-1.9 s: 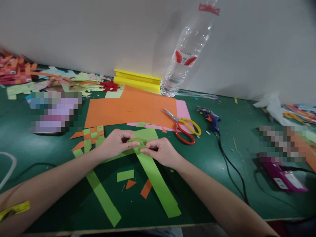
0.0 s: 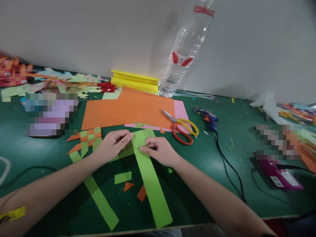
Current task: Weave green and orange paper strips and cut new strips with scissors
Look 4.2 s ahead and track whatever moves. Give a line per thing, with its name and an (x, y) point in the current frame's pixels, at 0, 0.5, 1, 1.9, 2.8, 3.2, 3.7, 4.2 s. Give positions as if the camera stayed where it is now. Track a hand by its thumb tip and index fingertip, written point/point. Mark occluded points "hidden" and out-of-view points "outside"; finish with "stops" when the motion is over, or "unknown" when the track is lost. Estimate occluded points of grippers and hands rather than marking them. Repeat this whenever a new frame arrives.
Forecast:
folded green paper strip: (150, 178) (150, 178) (150, 176) (140, 164) (137, 152) (141, 158) (145, 147) (151, 140)
left hand: (133, 135)/(124, 147) (136, 141)/(126, 149) (138, 149)/(127, 155) (138, 149)/(127, 155) (138, 143)/(126, 149) (141, 153)/(129, 157) (141, 152)/(125, 154) (140, 149)/(125, 151)
right hand: (140, 150)/(151, 153) (140, 149)/(150, 153) (140, 149)/(147, 151) (144, 141)/(149, 145) (151, 134)/(150, 138) (143, 146)/(143, 146) (146, 139)/(148, 141) (153, 132)/(152, 134)

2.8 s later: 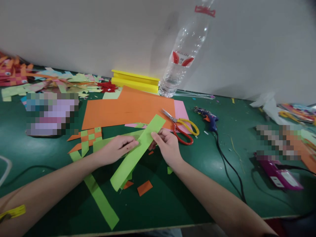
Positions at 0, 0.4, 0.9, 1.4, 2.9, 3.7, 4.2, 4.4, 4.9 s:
folded green paper strip: (138, 152) (141, 158) (146, 147) (151, 140) (151, 140) (156, 133) (154, 137) (151, 143) (147, 145)
left hand: (139, 143)/(127, 149) (141, 153)/(129, 157) (141, 152)/(126, 154) (141, 148)/(126, 151) (139, 146)/(123, 151) (139, 146)/(129, 152) (137, 144)/(124, 153) (139, 149)/(131, 155) (140, 149)/(131, 155)
right hand: (151, 134)/(151, 138) (143, 146)/(143, 146) (147, 139)/(148, 141) (153, 131)/(153, 134) (149, 137)/(151, 140) (155, 131)/(157, 137) (152, 132)/(154, 140) (146, 141)/(146, 144) (143, 145)/(140, 143)

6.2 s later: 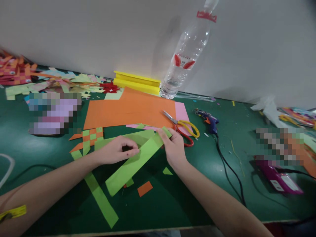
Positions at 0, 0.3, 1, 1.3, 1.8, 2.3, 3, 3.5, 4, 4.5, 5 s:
folded green paper strip: (138, 161) (125, 176) (152, 144) (159, 126) (138, 114) (132, 139) (140, 138) (140, 138) (143, 136) stops
scissors with red and yellow handles: (180, 126) (180, 126) (180, 126) (180, 126) (180, 126) (180, 126) (180, 126) (180, 126) (180, 126) (181, 128) (187, 123)
left hand: (139, 151)/(131, 157) (141, 151)/(131, 157) (140, 147)/(130, 154) (137, 143)/(130, 153) (138, 166)/(131, 171) (136, 155)/(133, 160) (137, 145)/(141, 142) (134, 143)/(136, 144) (137, 145)/(141, 142) (135, 143)/(136, 144) (136, 144)/(141, 136)
right hand: (159, 130)/(158, 135) (146, 142)/(145, 144) (170, 121)/(169, 123) (182, 115)/(181, 119) (164, 134)/(163, 132) (156, 145)/(150, 146) (159, 139)/(148, 138) (148, 147)/(146, 145) (171, 126)/(173, 135) (181, 133)/(183, 124) (186, 129)/(187, 119)

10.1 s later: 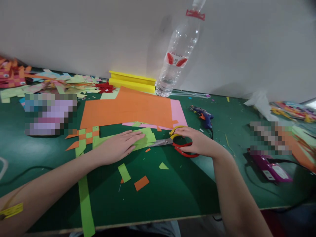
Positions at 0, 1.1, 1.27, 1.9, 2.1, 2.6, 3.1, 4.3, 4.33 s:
folded green paper strip: (141, 132) (142, 133) (142, 133) (142, 133) (142, 133) (139, 137) stops
scissors with red and yellow handles: (175, 141) (174, 141) (174, 141) (170, 142) stops
wide green paper sheet: (137, 145) (135, 145) (135, 145) (135, 146) (134, 146) (132, 143) (127, 147) stops
left hand: (135, 146)/(145, 137) (137, 149)/(145, 137) (137, 150)/(145, 137) (137, 150)/(145, 137) (137, 150)/(145, 137) (138, 144)/(145, 130) (130, 139)/(140, 137) stops
right hand: (180, 147)/(172, 137) (178, 148)/(170, 137) (179, 147)/(171, 138) (174, 148)/(167, 139) stops

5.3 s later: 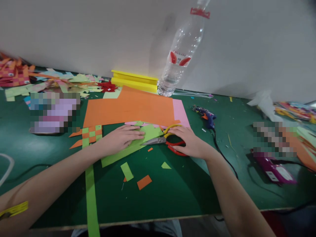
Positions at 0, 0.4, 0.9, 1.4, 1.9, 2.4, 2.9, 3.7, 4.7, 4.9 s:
folded green paper strip: (142, 136) (142, 135) (142, 135) (142, 135) (142, 135) (142, 135) (142, 135) (139, 137) (135, 140) (135, 140)
scissors with red and yellow handles: (168, 140) (166, 140) (165, 141) (161, 144) (159, 145) (156, 147) (152, 148) (147, 149) (140, 156) (138, 158)
right hand: (173, 146)/(166, 135) (171, 147)/(165, 134) (169, 148)/(163, 136) (165, 151)/(160, 138) (163, 153)/(158, 140) (161, 153)/(155, 140) (157, 154)/(152, 141) (153, 157)/(148, 143) (145, 163)/(140, 148) (142, 166)/(138, 151)

